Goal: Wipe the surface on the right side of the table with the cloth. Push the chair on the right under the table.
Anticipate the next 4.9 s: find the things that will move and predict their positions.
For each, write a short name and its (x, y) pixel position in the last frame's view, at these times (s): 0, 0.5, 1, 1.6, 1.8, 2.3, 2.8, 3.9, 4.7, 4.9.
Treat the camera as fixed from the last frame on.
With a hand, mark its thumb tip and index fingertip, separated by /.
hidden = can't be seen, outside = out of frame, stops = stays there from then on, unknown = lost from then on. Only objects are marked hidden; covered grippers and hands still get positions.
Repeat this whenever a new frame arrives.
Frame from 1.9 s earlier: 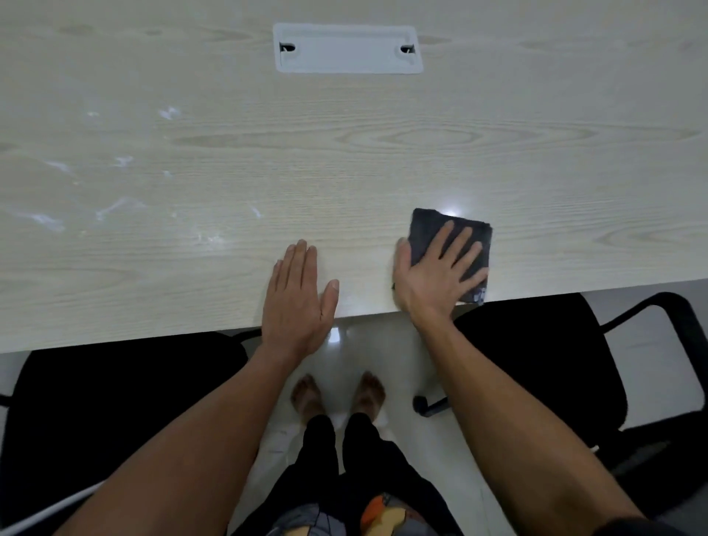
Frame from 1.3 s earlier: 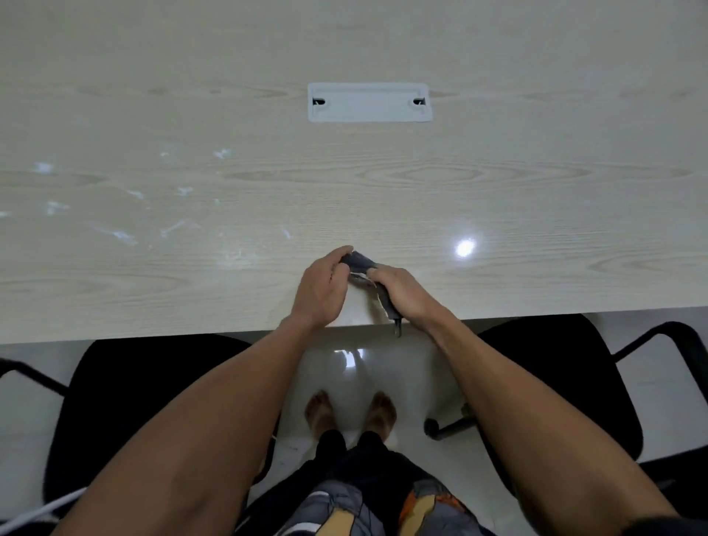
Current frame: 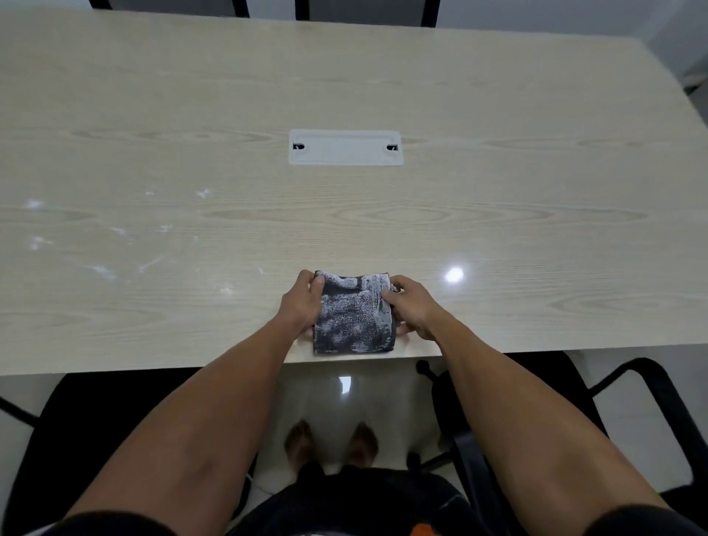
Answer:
black mesh-back wheeled office chair: (553, 442) (553, 442) (553, 442) (553, 442) (553, 442) outside outside (585, 447) (615, 474) (622, 481)
left hand: (321, 275)/(317, 285) (333, 285)/(329, 296) (436, 345)/(429, 330) outside/(587, 516) outside outside outside (458, 415)/(472, 411) (578, 454)/(569, 430) (639, 467)/(619, 441)
right hand: (387, 291)/(383, 290) (412, 287)/(405, 284) (504, 381)/(496, 370) outside outside outside outside outside outside outside

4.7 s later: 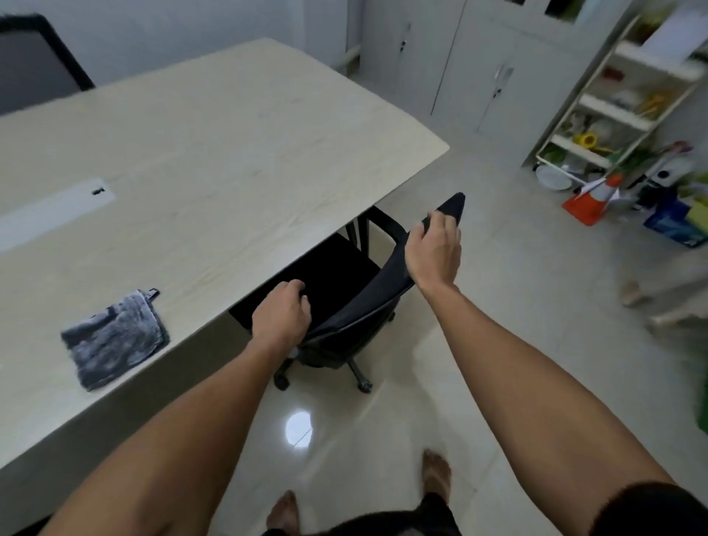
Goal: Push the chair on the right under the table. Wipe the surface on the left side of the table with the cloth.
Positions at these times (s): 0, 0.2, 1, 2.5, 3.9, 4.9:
black mesh-back wheeled office chair: (345, 290) (345, 291) (349, 293) (340, 269) (343, 241) (343, 241)
left hand: (305, 293)/(303, 286) (323, 270)/(318, 266) (409, 286)/(386, 294) (332, 268)/(318, 272) (46, 342)/(35, 340) (22, 316)/(18, 321)
right hand: (425, 222)/(429, 214) (417, 213)/(415, 208) (446, 250)/(438, 238) (377, 235)/(371, 231) (126, 296)/(126, 286) (102, 280)/(117, 279)

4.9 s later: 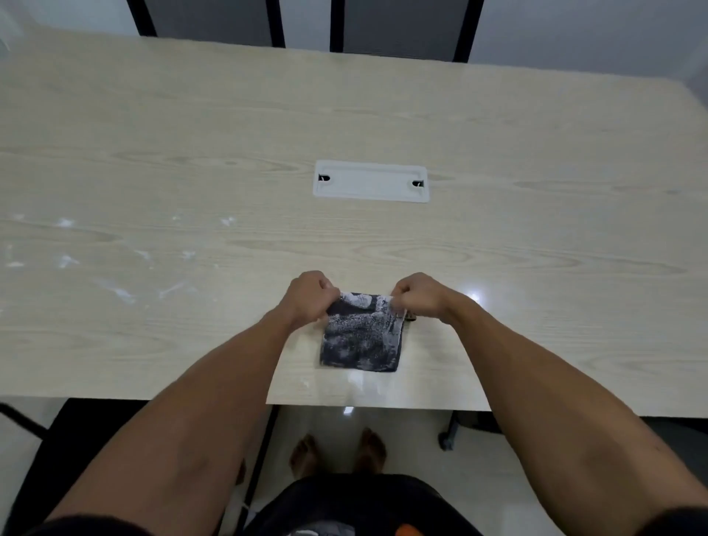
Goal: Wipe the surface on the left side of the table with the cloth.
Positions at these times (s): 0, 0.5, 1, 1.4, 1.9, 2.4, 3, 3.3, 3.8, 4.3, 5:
dark gray folded cloth: (363, 333) (322, 237) (317, 282) (300, 247) (302, 226) (289, 213) (226, 221) (264, 217) (232, 212) (210, 214) (126, 232)
left hand: (329, 297)/(326, 303) (286, 240)/(287, 237) (250, 317)/(237, 295) (251, 329)/(233, 299) (248, 328)/(232, 299) (249, 328)/(232, 298) (249, 326)/(232, 297) (241, 321)/(211, 293) (173, 322)/(107, 317) stops
right hand: (398, 309)/(406, 313) (352, 240)/(356, 244) (310, 273)/(319, 262) (267, 246)/(284, 222) (272, 221)/(285, 200) (261, 211)/(266, 191) (199, 228)/(197, 208) (239, 222)/(237, 202) (204, 218)/(204, 197) (180, 217)/(182, 197) (103, 248)/(94, 232)

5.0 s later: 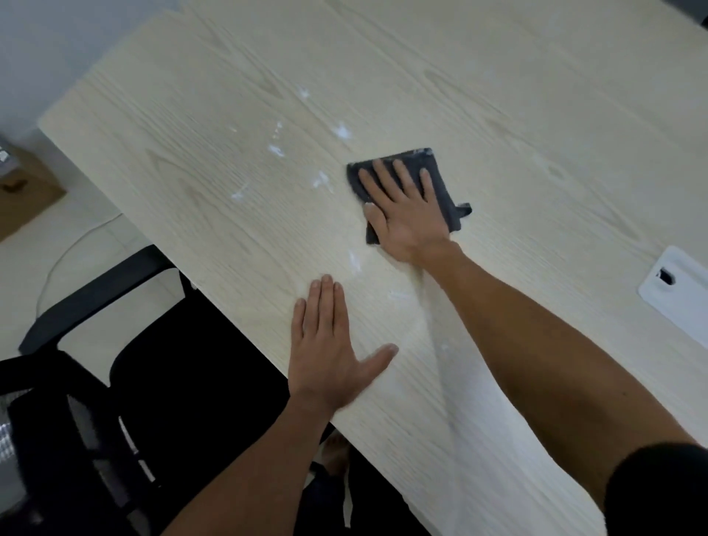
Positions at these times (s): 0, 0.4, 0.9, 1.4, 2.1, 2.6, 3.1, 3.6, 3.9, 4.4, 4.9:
dark gray folded cloth: (404, 196) (404, 154) (361, 132) (338, 138) (359, 133) (323, 111) (292, 109) (303, 113) (255, 140) (267, 174) (309, 171)
left hand: (390, 343)/(330, 284) (302, 255)/(278, 223) (297, 248)/(285, 217) (297, 248)/(285, 216) (299, 247)/(287, 216) (299, 246)/(287, 216) (298, 246)/(288, 217) (296, 246)/(286, 216) (296, 244)/(285, 215) (267, 247)/(213, 234) (256, 256)/(212, 237)
right hand: (373, 203)/(371, 171) (370, 149)/(375, 120) (328, 136)/(328, 107) (309, 147)/(302, 120) (330, 141)/(321, 115) (295, 120)/(286, 93) (265, 123)/(252, 100) (284, 134)/(262, 115) (233, 163)/(211, 144) (254, 201)/(228, 188) (292, 197)/(267, 181)

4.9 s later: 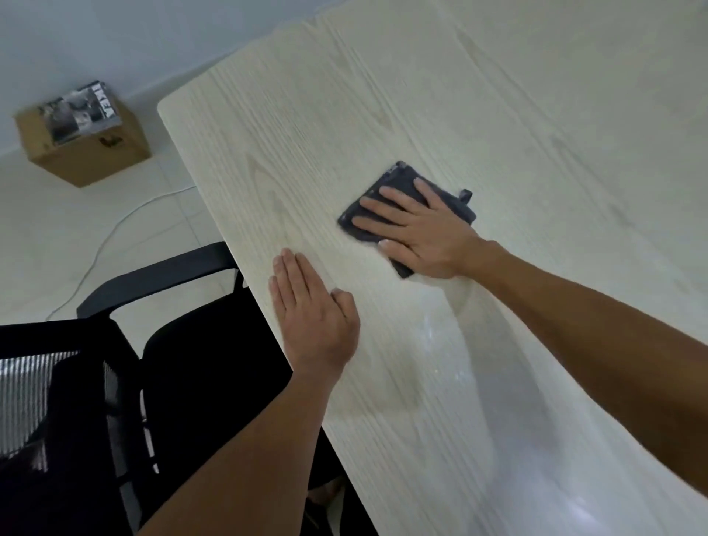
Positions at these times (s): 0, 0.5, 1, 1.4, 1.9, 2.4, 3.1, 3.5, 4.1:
dark gray folded cloth: (406, 218) (467, 237) (477, 249) (505, 284) (516, 299) (518, 307) (503, 427) (509, 435) outside
left hand: (328, 292)/(290, 259) (335, 297)/(300, 261) (354, 331)/(336, 286) (353, 331)/(335, 286) (352, 331)/(336, 286) (355, 334)/(337, 287) (420, 417)/(412, 361) (418, 420)/(411, 366) (464, 484)/(464, 426)
right hand: (382, 241)/(359, 215) (430, 236)/(427, 202) (441, 237)/(451, 204) (469, 272)/(478, 237) (480, 283)/(492, 249) (481, 289)/(496, 255) (460, 427)/(461, 382) (467, 434)/(473, 387) (562, 525)/(567, 474)

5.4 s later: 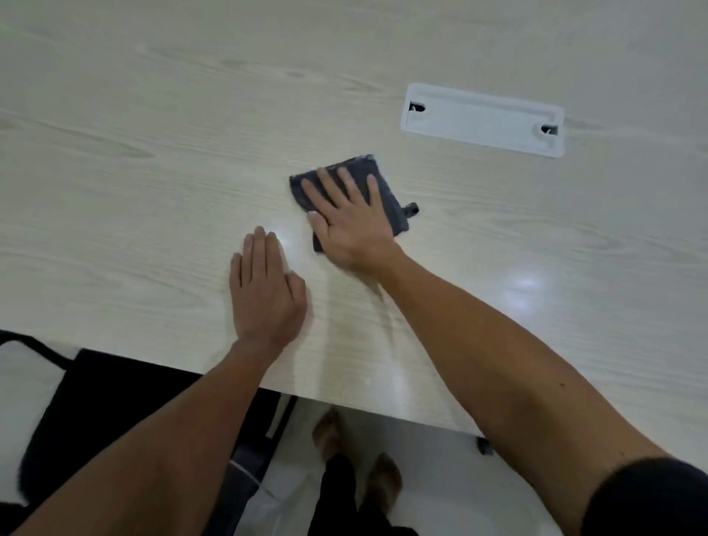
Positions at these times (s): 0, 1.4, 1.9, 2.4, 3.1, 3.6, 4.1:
dark gray folded cloth: (348, 201) (393, 349) (429, 252) (373, 252) (267, 260) (123, 228) (52, 228)
left hand: (286, 275)/(265, 239) (318, 343)/(300, 300) (352, 316)/(335, 277) (334, 310)/(318, 269) (130, 312)/(99, 285) (22, 291)/outside outside
right hand: (316, 209)/(313, 179) (361, 373)/(349, 332) (395, 257)/(398, 221) (339, 269)/(333, 233) (234, 277)/(225, 242) (84, 255)/(76, 228) (14, 261)/outside

